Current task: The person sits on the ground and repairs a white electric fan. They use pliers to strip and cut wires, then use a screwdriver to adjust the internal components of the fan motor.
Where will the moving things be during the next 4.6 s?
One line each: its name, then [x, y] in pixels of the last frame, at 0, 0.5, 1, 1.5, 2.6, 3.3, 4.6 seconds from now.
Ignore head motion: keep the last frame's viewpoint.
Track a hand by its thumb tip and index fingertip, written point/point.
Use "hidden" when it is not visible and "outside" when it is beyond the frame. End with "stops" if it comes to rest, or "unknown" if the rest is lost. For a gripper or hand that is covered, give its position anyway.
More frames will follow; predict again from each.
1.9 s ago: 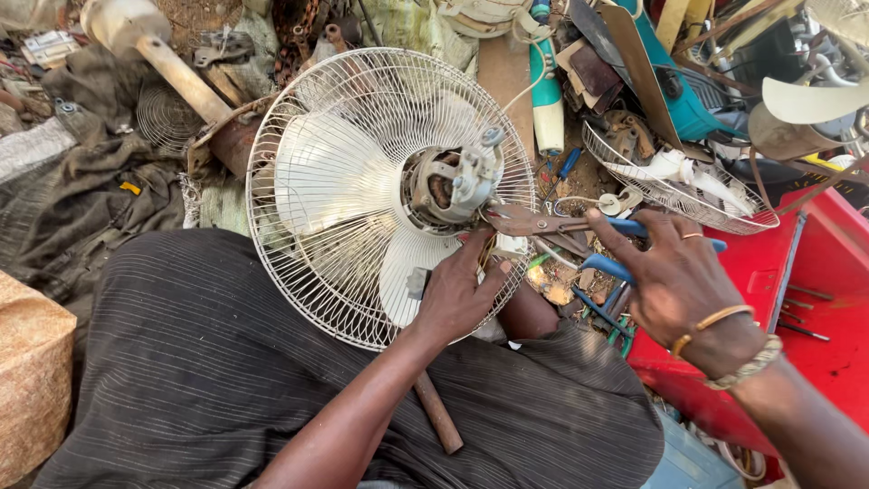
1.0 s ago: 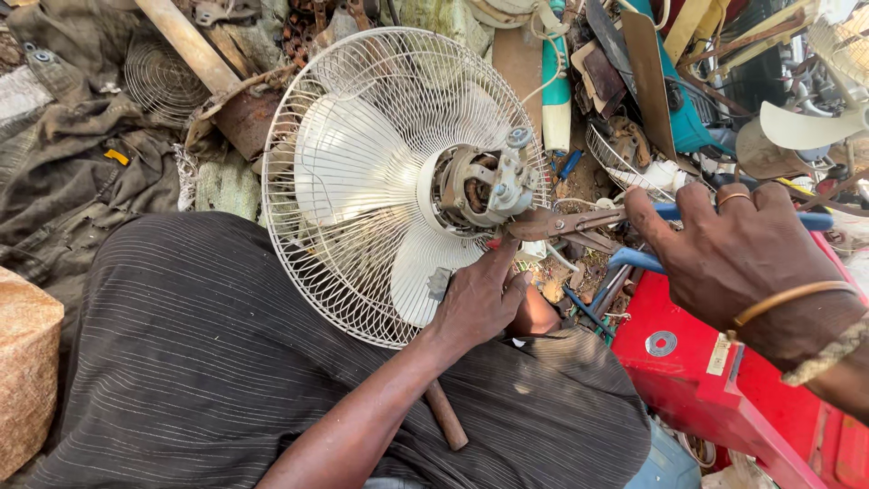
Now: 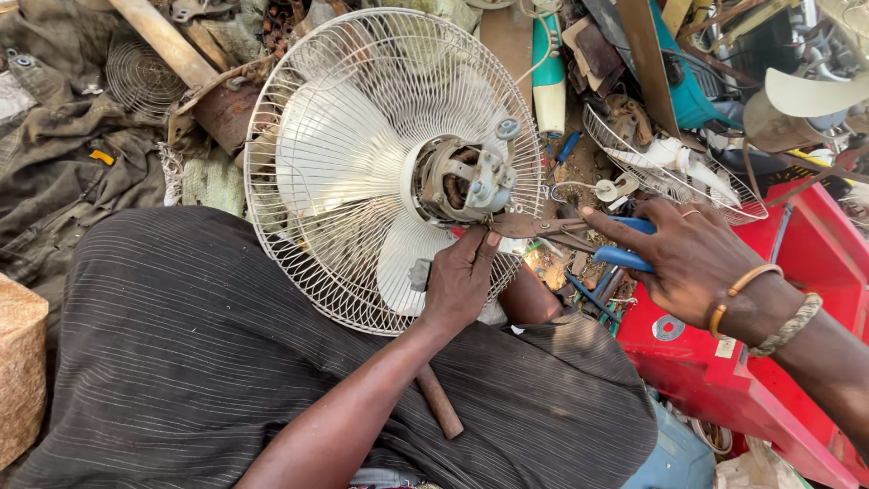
white electric fan: [395, 171] [397, 165] [394, 176] [411, 184] stops
large blue-handled snips: [570, 231] [573, 245] [547, 270] [485, 355] [401, 425] [406, 422] [417, 407]
gray cable with red and yellow wires: [481, 232] [479, 231] [473, 249] [410, 213] [383, 249] [388, 253] [314, 284]
left hand: [497, 235]/[492, 246] [499, 242]/[491, 249] [496, 272]/[495, 257] [408, 221]/[403, 237] [304, 217]/[360, 260] [334, 201]/[371, 249] [265, 241]/[298, 282]
right hand: [629, 264]/[583, 205] [605, 282]/[576, 228] [571, 312]/[565, 274] [482, 385]/[470, 344] outside/[369, 486] [415, 482]/[374, 414] [441, 469]/[389, 389]

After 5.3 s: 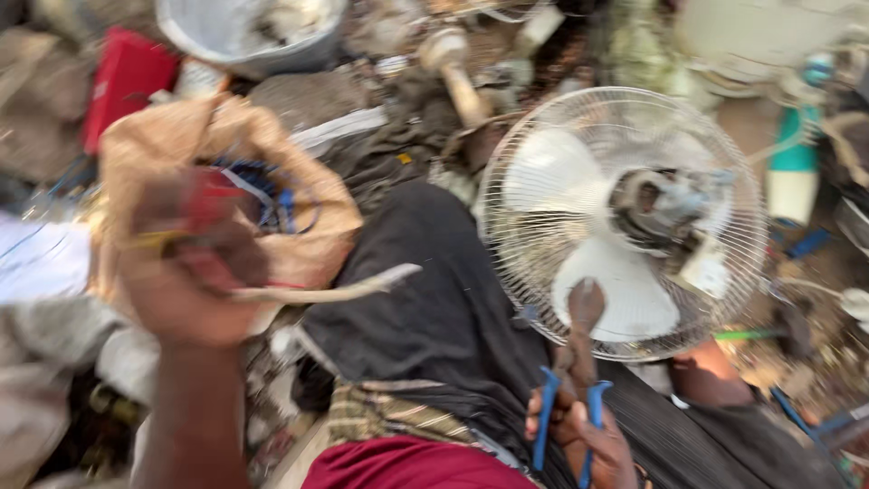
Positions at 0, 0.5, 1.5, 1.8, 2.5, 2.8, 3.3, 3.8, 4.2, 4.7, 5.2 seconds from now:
white electric fan: [623, 223] [623, 223] [623, 223] [623, 223] [623, 223] [623, 223] [646, 236] [635, 222] [646, 216] [647, 168] [629, 174]
large blue-handled snips: [577, 367] [608, 358] [632, 369] [641, 380] [694, 377] outside [775, 356] [736, 336] [731, 331] stops
gray cable with red and yellow wires: [224, 272] [257, 239] [291, 207] stops
right hand: [581, 407]/[551, 371] [608, 391]/[590, 347] [620, 408]/[617, 353] [632, 414]/[631, 366] [684, 411]/[679, 353] outside/[868, 404] [763, 387]/[817, 367] [723, 355]/[766, 339] [799, 349]/[803, 352] outside/[848, 484] [735, 334]/[744, 326]

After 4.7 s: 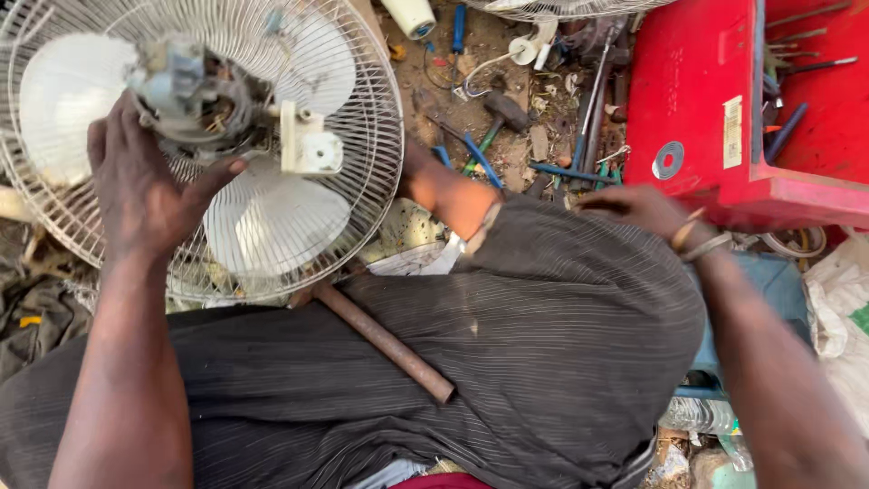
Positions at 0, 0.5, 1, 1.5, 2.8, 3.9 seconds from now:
white electric fan: [197, 125] [192, 146] [188, 150] [205, 141] [191, 145] [163, 154]
large blue-handled snips: [455, 140] [455, 140] [455, 140] [455, 140] [473, 131] [421, 151]
left hand: [246, 171]/[134, 93] [241, 184]/[132, 103] [245, 188]/[141, 105] [250, 182]/[151, 110] [251, 187]/[152, 111] [124, 251]/[34, 236]
right hand: [587, 210]/[580, 194] [453, 154]/[455, 140] [322, 182]/[318, 167] [514, 143]/[520, 130] [504, 169]/[506, 148] [340, 238]/[334, 236]

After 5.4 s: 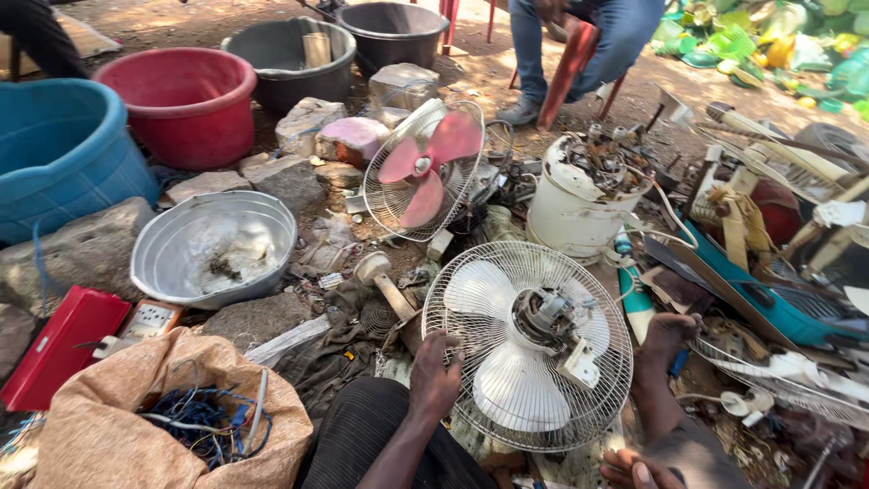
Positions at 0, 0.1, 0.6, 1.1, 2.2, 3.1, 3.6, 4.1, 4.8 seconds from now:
white electric fan: [527, 345] [527, 345] [528, 345] [528, 347] [528, 316] stops
left hand: [464, 355]/[459, 352] [464, 357]/[460, 358] [459, 349]/[455, 354] [460, 352]/[451, 365] [395, 216]/[383, 173] outside outside outside [572, 434]/[555, 402]
right hand: [632, 441]/[610, 429] [625, 431]/[600, 417] [607, 417]/[583, 407] [615, 447]/[594, 440] [628, 482]/[615, 464] outside outside outside outside

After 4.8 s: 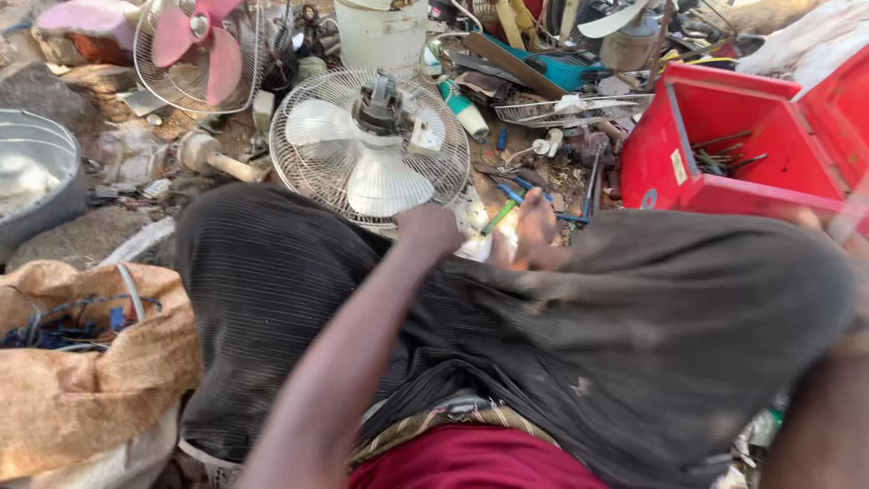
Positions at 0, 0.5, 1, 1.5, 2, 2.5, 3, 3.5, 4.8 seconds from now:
white electric fan: [369, 147] [369, 147] [369, 147] [369, 147] [369, 147] [369, 147] [339, 170] [330, 186] [346, 193]
hammer with rusty pipe handle: hidden hidden hidden [284, 270] [245, 261] stops
green-handled screwdriver: [845, 224] [735, 134] [611, 157] [638, 242] [521, 195] [548, 177] hidden hidden [467, 125]
small blue-handled pliers: [443, 290] [443, 290] [443, 290] [443, 290] [455, 287] [410, 258] stops
left hand: [456, 237]/[436, 225] [481, 185]/[441, 194] [459, 303]/[425, 314] [373, 325]/[371, 323] [437, 296]/[437, 292] [361, 230]/[364, 221] [298, 200]/[297, 201] [293, 203]/[292, 204] [393, 182]/[370, 141]
right hand: [732, 232]/[722, 224] [691, 180]/[679, 164] [615, 242]/[595, 236] [631, 235]/[627, 226] [512, 202]/[512, 188] [545, 186]/[550, 174] [471, 258]/[484, 253] [441, 261]/[446, 250] [459, 113]/[481, 89]

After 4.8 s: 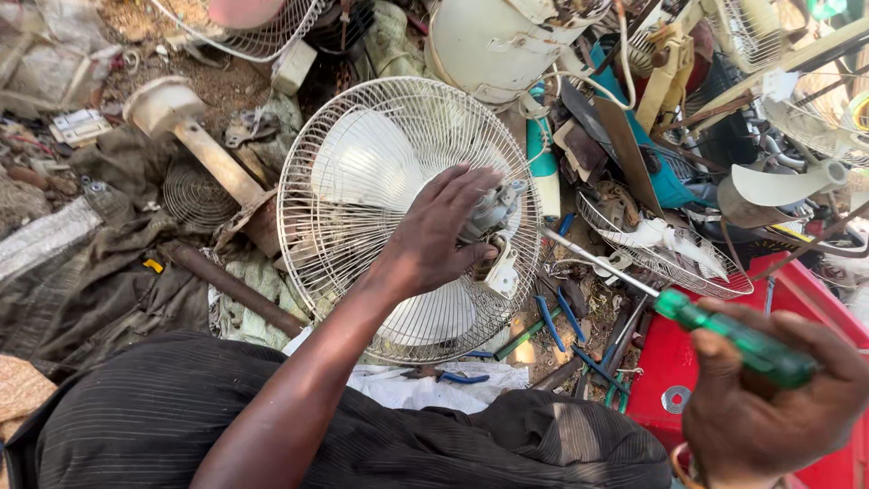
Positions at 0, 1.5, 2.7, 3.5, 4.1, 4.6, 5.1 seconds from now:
white electric fan: [410, 220] [414, 208] [413, 200] [410, 205] [409, 187] [417, 205] [417, 208]
green-handled screwdriver: [672, 304] [562, 181] [573, 176] [562, 180] [598, 185] [566, 167] [570, 186]
left hand: [488, 257]/[494, 183] [489, 231]/[514, 190] [504, 237]/[482, 147] [496, 227]/[518, 183] [488, 211]/[516, 178] [493, 230]/[507, 184] [499, 232]/[504, 175]
right hand: [706, 327]/[774, 325] [589, 177]/[636, 158] [689, 151]/[662, 180] [699, 142]/[647, 176] [677, 195]/[651, 205] [676, 119]/[639, 144] [607, 199]/[609, 158]

